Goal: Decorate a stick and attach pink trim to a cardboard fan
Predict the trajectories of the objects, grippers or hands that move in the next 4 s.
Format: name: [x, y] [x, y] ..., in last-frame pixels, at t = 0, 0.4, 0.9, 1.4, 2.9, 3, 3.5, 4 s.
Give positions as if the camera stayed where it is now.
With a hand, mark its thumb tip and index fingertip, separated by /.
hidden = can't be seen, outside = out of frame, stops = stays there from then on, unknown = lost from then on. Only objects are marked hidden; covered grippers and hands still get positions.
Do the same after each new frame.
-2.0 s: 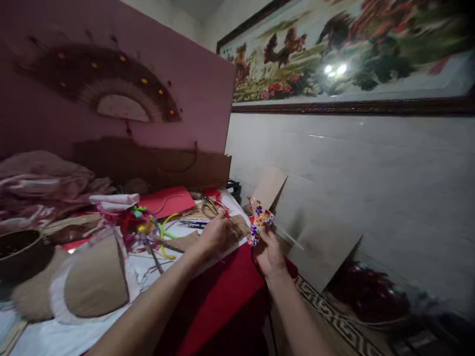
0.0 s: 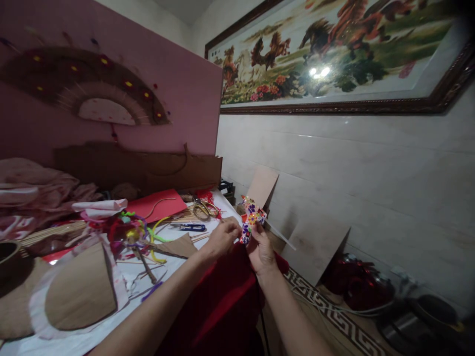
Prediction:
floral-patterned hot glue gun: [252, 217] [250, 216] [248, 217] [243, 220] stops
right hand: [250, 227]/[255, 221] [250, 227]/[252, 222] [248, 229]/[249, 222] [244, 231]/[245, 222] stops

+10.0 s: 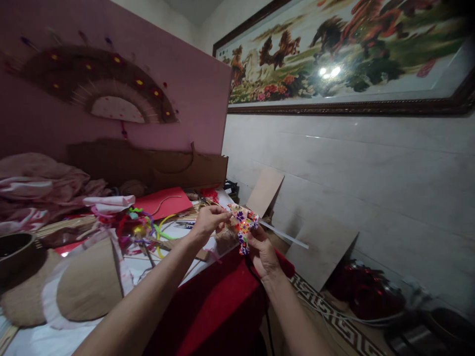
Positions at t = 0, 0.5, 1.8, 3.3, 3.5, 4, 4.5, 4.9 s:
left hand: [235, 213]/[229, 217] [227, 212]/[227, 213] [220, 219]/[226, 220] [234, 221]/[229, 218] [234, 214]/[230, 220] [238, 213]/[233, 218] [238, 218]/[231, 220] [226, 216]/[218, 219]

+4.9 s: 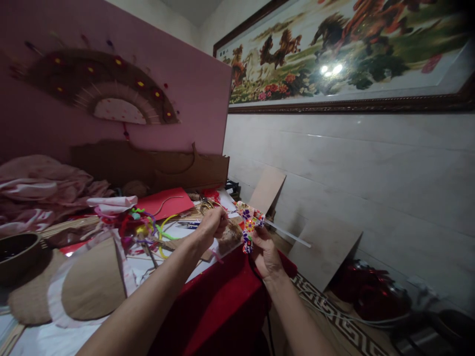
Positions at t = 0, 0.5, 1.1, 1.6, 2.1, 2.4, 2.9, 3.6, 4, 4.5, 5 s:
left hand: [227, 216]/[219, 218] [224, 217]/[224, 217] [228, 213]/[226, 223] [227, 214]/[229, 216] [220, 211]/[220, 209] [226, 216]/[229, 214] [238, 226]/[238, 210] [233, 217]/[233, 222] [245, 210]/[245, 208] [249, 213]/[248, 217] [234, 203]/[235, 210]

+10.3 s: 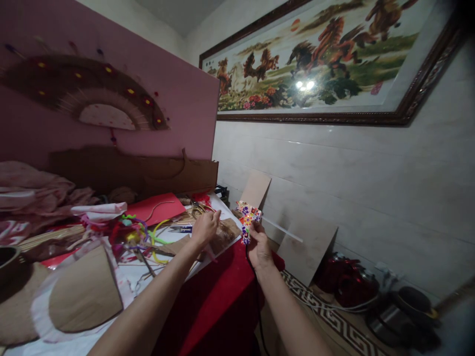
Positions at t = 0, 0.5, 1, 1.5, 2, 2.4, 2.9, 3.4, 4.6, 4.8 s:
left hand: [220, 214]/[218, 227] [223, 225]/[226, 228] [219, 227]/[223, 226] [222, 224]/[223, 226] [223, 220]/[222, 226] [227, 215]/[224, 226] [244, 221]/[240, 220] [224, 205]/[222, 209] [218, 220]/[221, 227] [219, 222]/[223, 227]

